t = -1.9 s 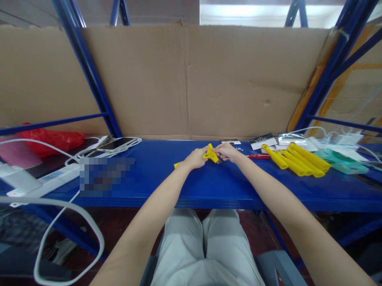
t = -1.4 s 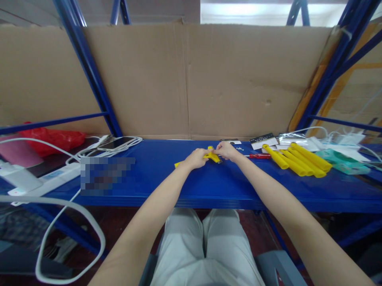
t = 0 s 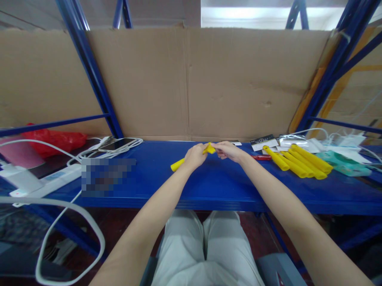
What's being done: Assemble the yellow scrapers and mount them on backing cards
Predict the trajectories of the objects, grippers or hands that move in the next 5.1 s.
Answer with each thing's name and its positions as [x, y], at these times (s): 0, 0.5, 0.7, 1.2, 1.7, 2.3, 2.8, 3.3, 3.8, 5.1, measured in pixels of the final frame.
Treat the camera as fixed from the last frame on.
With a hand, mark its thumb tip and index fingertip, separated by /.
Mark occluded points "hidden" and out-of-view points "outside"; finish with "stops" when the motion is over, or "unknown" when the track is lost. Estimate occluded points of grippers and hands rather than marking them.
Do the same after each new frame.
yellow scraper: [208, 149] [202, 147] [202, 146] [205, 148] [206, 156] [210, 156] [215, 156] [216, 157] [216, 157] [212, 150]
left hand: [204, 152]/[209, 145] [204, 151]/[203, 152] [204, 152]/[203, 153] [205, 154]/[205, 156] [207, 157]/[208, 157] [204, 157]/[208, 154] [209, 155]/[212, 153] [210, 155]/[213, 153] [211, 156]/[214, 154] [207, 150]/[208, 149]
right hand: [209, 145]/[216, 150] [228, 140]/[228, 145] [239, 145]/[237, 147] [243, 150]/[239, 147] [240, 150]/[235, 150] [234, 154]/[235, 154] [216, 148]/[217, 149] [216, 148]/[217, 148] [215, 148]/[215, 149] [211, 149]/[210, 148]

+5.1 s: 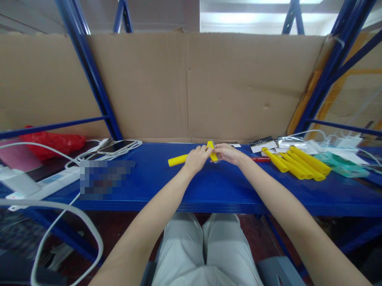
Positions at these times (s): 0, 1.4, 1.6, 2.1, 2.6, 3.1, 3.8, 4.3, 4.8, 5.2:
yellow scraper: [211, 153] [210, 151] [210, 152] [209, 152] [196, 147] [198, 154] [200, 155] stops
left hand: [206, 153]/[208, 152] [201, 156]/[207, 143] [201, 156]/[207, 144] [202, 157]/[206, 145] [201, 147]/[201, 138] [208, 157]/[204, 154] [210, 158]/[204, 155] [209, 158]/[206, 155] stops
right hand: [210, 152]/[210, 150] [210, 151]/[211, 151] [210, 151]/[211, 150] [216, 144]/[215, 149] [245, 154]/[241, 152] [244, 153]/[241, 153] [229, 149]/[227, 151] [214, 150]/[213, 152] stops

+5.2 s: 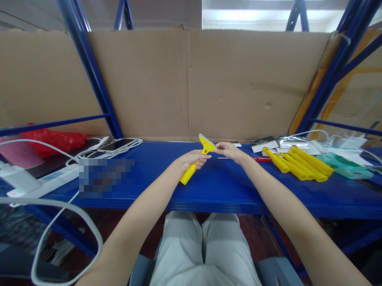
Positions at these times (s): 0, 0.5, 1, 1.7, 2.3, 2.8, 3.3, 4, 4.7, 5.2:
yellow scraper: [202, 153] [199, 152] [195, 152] [193, 152] [194, 152] [194, 152] [192, 152] stops
red-handled screwdriver: [256, 160] [256, 160] [252, 159] [244, 158] [240, 153] [240, 153] [235, 155] [232, 156] [230, 157] [229, 153]
left hand: [212, 157]/[207, 155] [209, 154]/[204, 151] [203, 155]/[200, 151] [201, 155]/[198, 152] [203, 156]/[199, 153] [203, 156]/[200, 153] [198, 157]/[196, 153] [196, 158]/[196, 156] stops
right hand: [211, 150]/[213, 150] [215, 149]/[217, 143] [256, 163]/[254, 159] [245, 160]/[244, 160] [242, 156]/[241, 156] [241, 156]/[240, 156] [233, 158]/[239, 161] [231, 160]/[236, 159] [229, 160]/[233, 161] [230, 154]/[231, 155]

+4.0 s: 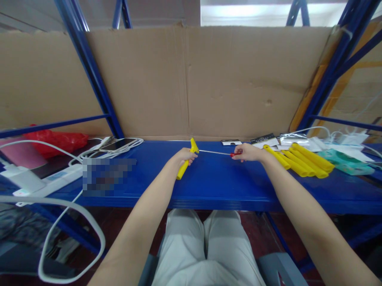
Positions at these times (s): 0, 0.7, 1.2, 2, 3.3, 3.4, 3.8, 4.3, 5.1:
right hand: [231, 158]/[236, 157] [230, 158]/[234, 159] [231, 152]/[231, 153] [230, 155]/[231, 153] [229, 157]/[233, 156] [229, 156]/[233, 158] [229, 156]/[231, 154] stops

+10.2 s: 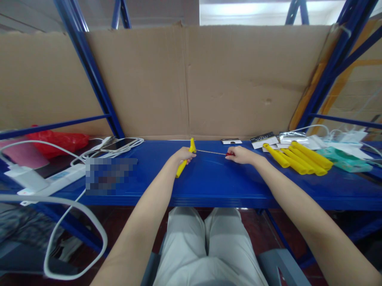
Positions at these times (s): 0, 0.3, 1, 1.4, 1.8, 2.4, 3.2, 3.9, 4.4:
yellow scraper: [191, 151] [191, 151] [191, 151] [191, 151] [192, 151] [192, 151] [199, 152] [204, 147] [209, 146]
left hand: [196, 157]/[196, 154] [196, 156]/[196, 155] [196, 156]/[196, 155] [196, 156]/[196, 155] [196, 157]/[196, 156] [196, 156]/[197, 155] [198, 157]/[202, 148] [201, 153]/[206, 145] [205, 153]/[213, 146]
right hand: [227, 157]/[228, 157] [227, 157]/[228, 157] [227, 157]/[229, 158] [231, 155]/[233, 156] [231, 158]/[232, 158] [227, 157]/[227, 158] [233, 150]/[230, 150] [246, 147]/[240, 144] [245, 151]/[242, 147]

